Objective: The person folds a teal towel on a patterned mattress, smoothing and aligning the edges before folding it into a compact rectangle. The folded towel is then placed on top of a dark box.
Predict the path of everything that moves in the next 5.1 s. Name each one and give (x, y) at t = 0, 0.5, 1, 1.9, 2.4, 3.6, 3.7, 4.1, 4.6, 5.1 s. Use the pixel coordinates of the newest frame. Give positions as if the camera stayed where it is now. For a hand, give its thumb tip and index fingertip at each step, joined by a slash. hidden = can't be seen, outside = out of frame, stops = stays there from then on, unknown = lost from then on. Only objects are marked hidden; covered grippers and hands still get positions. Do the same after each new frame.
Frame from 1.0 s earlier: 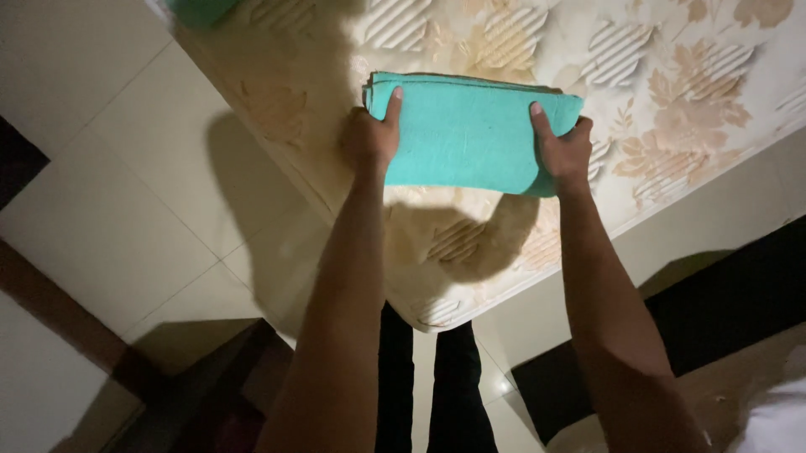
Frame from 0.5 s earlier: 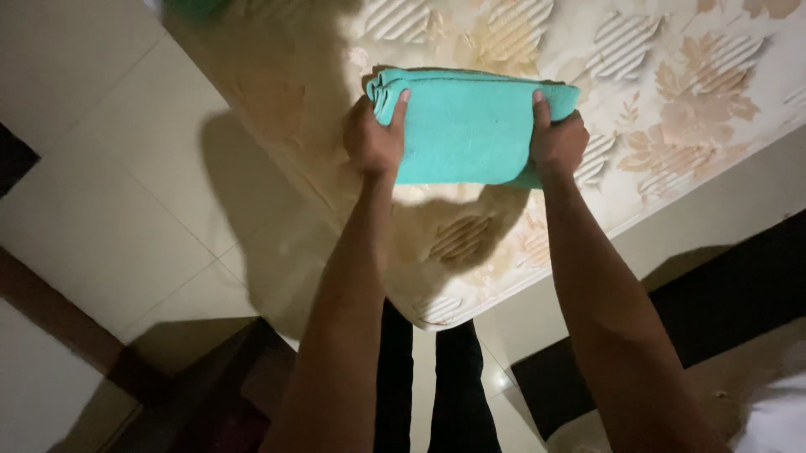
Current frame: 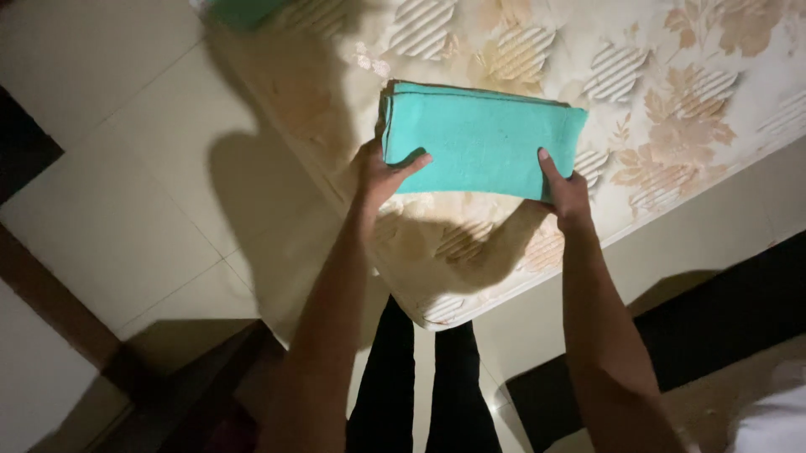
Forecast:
folded teal towel: (480, 141) (460, 159) (432, 191) outside outside outside outside (383, 1) (387, 38) (328, 30)
left hand: (429, 158)/(401, 138) (412, 176)/(372, 165) (394, 209)/(357, 188) (341, 19)/(318, 18) outside/(320, 8) (364, 41)/outside (344, 46)/(314, 12) (314, 6)/(276, 42) (299, 30)/(307, 73) (245, 54)/(225, 90)
right hand: (536, 152)/(548, 170) (518, 162)/(534, 171) (489, 183)/(508, 178) outside outside outside outside outside outside/(452, 0) outside

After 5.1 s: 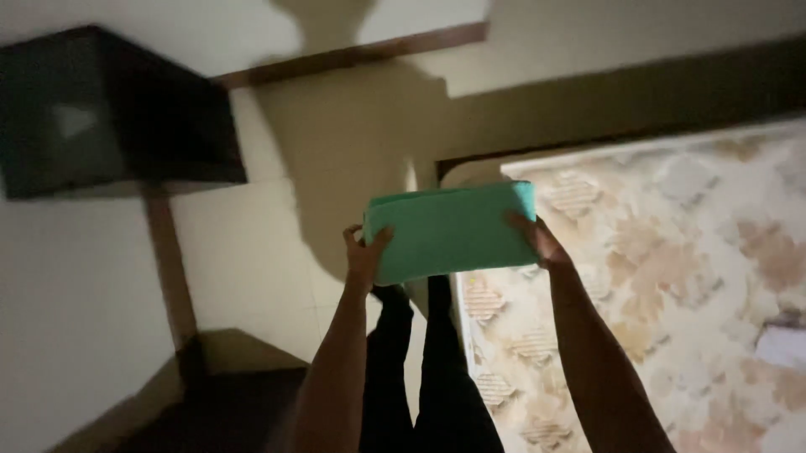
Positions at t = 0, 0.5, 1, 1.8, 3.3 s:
folded teal towel: (451, 232) (397, 280) (361, 292) (272, 317) (273, 257)
left hand: (392, 226)/(360, 226) (322, 303)/(314, 308) (281, 347)/(277, 344) (222, 384)/(211, 371) (238, 312)/(238, 316)
right hand: (503, 211)/(513, 208) (432, 253)/(464, 240) (428, 251)/(416, 236) (311, 260)/(315, 248) (298, 224)/(320, 209)

